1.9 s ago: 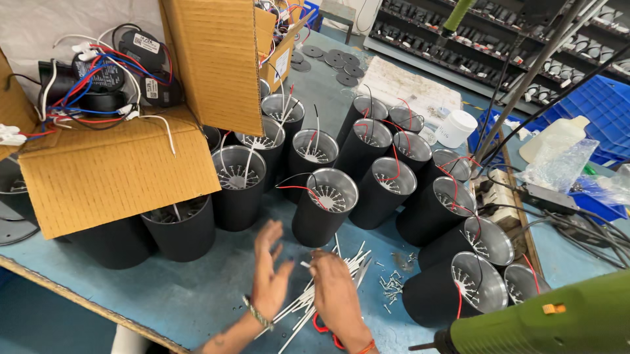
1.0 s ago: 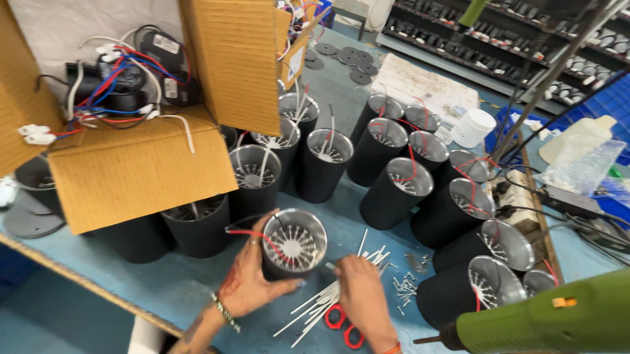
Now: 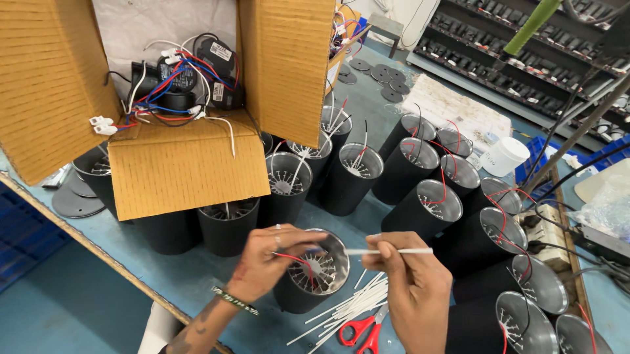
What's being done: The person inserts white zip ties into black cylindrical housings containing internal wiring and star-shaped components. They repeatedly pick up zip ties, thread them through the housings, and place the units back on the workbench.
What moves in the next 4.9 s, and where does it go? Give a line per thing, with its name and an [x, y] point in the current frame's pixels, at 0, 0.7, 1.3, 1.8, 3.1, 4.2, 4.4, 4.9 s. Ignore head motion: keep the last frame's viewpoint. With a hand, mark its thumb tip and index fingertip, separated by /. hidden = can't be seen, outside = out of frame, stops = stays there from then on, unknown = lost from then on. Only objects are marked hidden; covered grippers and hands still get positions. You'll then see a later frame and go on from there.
black cylindrical housing: [311, 272] [316, 273] [313, 274] [312, 272] [300, 277] [301, 275] [299, 279] [305, 270]
white zip tie: [389, 252] [403, 238] [373, 232] [357, 237] [306, 231] [304, 229] [300, 230] [295, 230]
left hand: [309, 251]/[323, 232] [338, 249]/[337, 243] [330, 259]/[326, 233] [300, 249]/[311, 237] [297, 249]/[309, 243] [289, 242]/[305, 234] [289, 243]/[305, 237] [283, 241]/[291, 224]
right hand: [386, 244]/[373, 243] [386, 238]/[388, 225] [354, 238]/[359, 226] [341, 231]/[343, 224] [315, 246]/[313, 240] [312, 243]/[310, 239] [308, 254]/[305, 243] [368, 268]/[356, 260]

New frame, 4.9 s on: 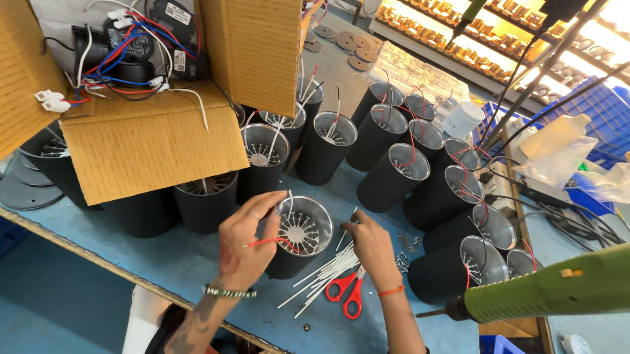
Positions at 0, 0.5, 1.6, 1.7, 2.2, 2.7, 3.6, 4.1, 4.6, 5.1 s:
black cylindrical housing: [297, 238] [288, 243] [302, 230] [303, 230] [294, 225] [294, 228] [300, 235] [302, 236] [294, 240] [309, 238]
white zip tie: [346, 229] [342, 212] [401, 224] [395, 224] [369, 220] [339, 202] [356, 203] [325, 228] [319, 234] [321, 246]
left hand: [274, 211]/[280, 193] [275, 260]/[267, 231] [320, 228]/[320, 216] [318, 229]/[321, 217] [329, 235]/[327, 220] [317, 263]/[310, 233] [302, 240]/[309, 238] [299, 240]/[302, 237] [287, 238]/[304, 229] [312, 250]/[304, 202]
right hand: [354, 231]/[343, 225] [358, 220]/[358, 213] [359, 227]/[371, 213] [354, 227]/[365, 214] [334, 226]/[342, 220] [322, 224]/[322, 216] [329, 217]/[331, 211] [311, 239]/[310, 233] [312, 247]/[309, 244] [312, 264]/[303, 251]

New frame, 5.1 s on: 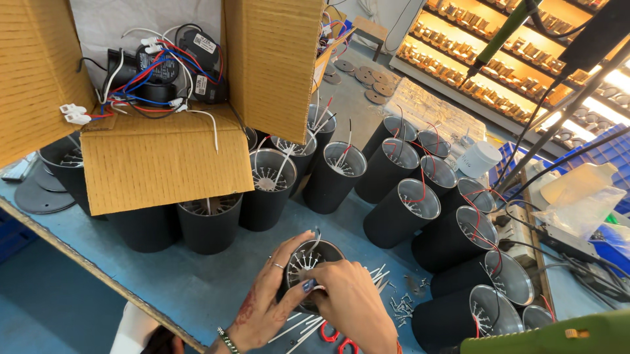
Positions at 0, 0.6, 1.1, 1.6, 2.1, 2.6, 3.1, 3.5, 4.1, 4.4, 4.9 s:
black cylindrical housing: [308, 274] [307, 272] [306, 271] [297, 261] [305, 219] [316, 200] stops
black cylindrical housing: [402, 213] [402, 213] [402, 213] [402, 213] [402, 213] [402, 213] [400, 228] [339, 247] [283, 266] [279, 261] [273, 263]
left hand: [311, 285]/[307, 234] [301, 276]/[296, 236] [307, 278]/[297, 234] [295, 306]/[256, 229] [314, 294]/[312, 263] [390, 251]/[404, 206] [391, 246]/[395, 242] [314, 272]/[336, 260] [278, 296]/[271, 277] [283, 288]/[269, 279] [282, 291]/[263, 282]
right hand: [310, 298]/[302, 283] [319, 294]/[315, 289] [314, 303]/[313, 271] [356, 269]/[363, 244] [351, 291]/[359, 257] [348, 323]/[353, 279] [348, 329]/[341, 293] [349, 336]/[330, 307] [306, 323]/[303, 319] [318, 314]/[318, 314] [319, 319]/[314, 316]

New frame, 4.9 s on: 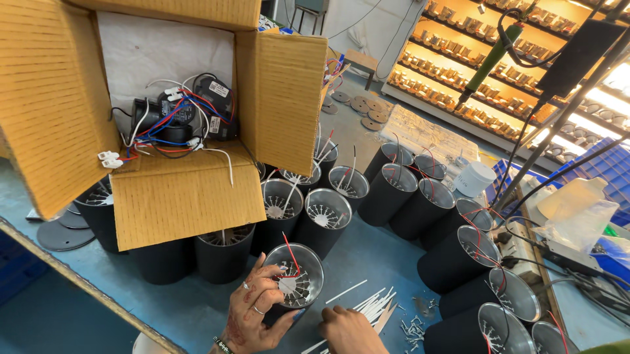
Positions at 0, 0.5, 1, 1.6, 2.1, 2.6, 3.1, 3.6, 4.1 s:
black cylindrical housing: [289, 283] [298, 284] [320, 309] [317, 309] [318, 309] [322, 305] stops
white zip tie: [315, 346] [369, 262] [438, 288] [435, 288] [420, 276] [367, 265] [405, 264] [388, 265] [410, 274]
left hand: [299, 310]/[281, 301] [303, 314]/[288, 308] [305, 288]/[299, 272] [292, 308]/[290, 240] [319, 301]/[331, 283] [342, 292]/[351, 284] [338, 287]/[346, 273] stops
right hand: [332, 338]/[327, 335] [370, 269]/[381, 239] [435, 282]/[443, 273] [416, 274]/[417, 259] [394, 277]/[400, 257] [356, 277]/[357, 268] [379, 268]/[382, 259] [361, 272]/[367, 266] [380, 271]/[383, 261]

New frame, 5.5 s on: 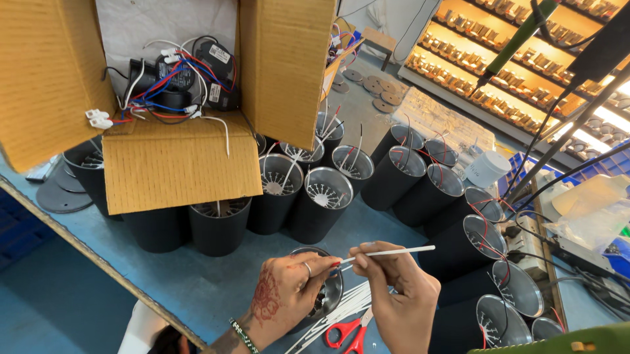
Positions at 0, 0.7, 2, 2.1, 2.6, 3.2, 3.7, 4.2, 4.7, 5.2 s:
black cylindrical housing: [313, 289] [302, 293] [301, 285] [301, 285] [303, 287] [302, 286] [298, 284] [307, 285] [303, 287] [310, 284]
white zip tie: [388, 253] [358, 260] [329, 251] [329, 251] [317, 263] [311, 264] [301, 253] [306, 251] stops
left hand: [331, 270]/[337, 260] [300, 266]/[301, 261] [289, 294]/[282, 279] [289, 293]/[279, 285] [289, 296]/[282, 292] [286, 272]/[290, 229] [268, 281]/[281, 265] [260, 281]/[273, 265] [252, 294]/[258, 274] [305, 312]/[306, 294]
right hand: [362, 255]/[362, 246] [332, 263]/[330, 252] [313, 259]/[314, 253] [313, 260]/[314, 254] [305, 272]/[304, 268] [299, 281]/[298, 272] [299, 276]/[297, 270] [363, 255]/[363, 249] [350, 263]/[348, 266] [358, 258]/[357, 259]

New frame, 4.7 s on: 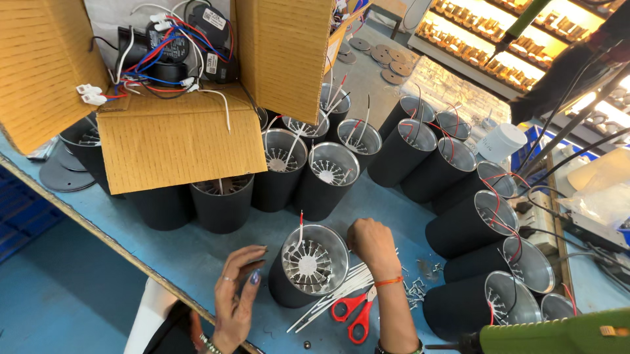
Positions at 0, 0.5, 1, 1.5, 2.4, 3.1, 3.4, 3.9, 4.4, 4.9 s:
black cylindrical housing: [307, 266] [314, 263] [312, 262] [316, 272] [308, 276] [284, 257] [284, 247] stops
white zip tie: [349, 250] [352, 245] [364, 202] [365, 207] [336, 234] [320, 227] [360, 226] [414, 249] [382, 237] [378, 233]
left hand: [256, 273]/[261, 254] [309, 292]/[309, 273] [325, 296]/[325, 267] [313, 287]/[320, 265] [334, 303]/[338, 289] [294, 249]/[301, 245] [309, 263]/[323, 241] [332, 254]/[330, 245] stops
right hand: [356, 242]/[354, 245] [364, 237]/[363, 238] [383, 214]/[383, 215] [377, 219]/[379, 218] [328, 246]/[347, 255] [312, 233]/[328, 251] [344, 234]/[345, 220] [390, 240]/[393, 228] [364, 233]/[367, 223] [356, 235]/[363, 227]

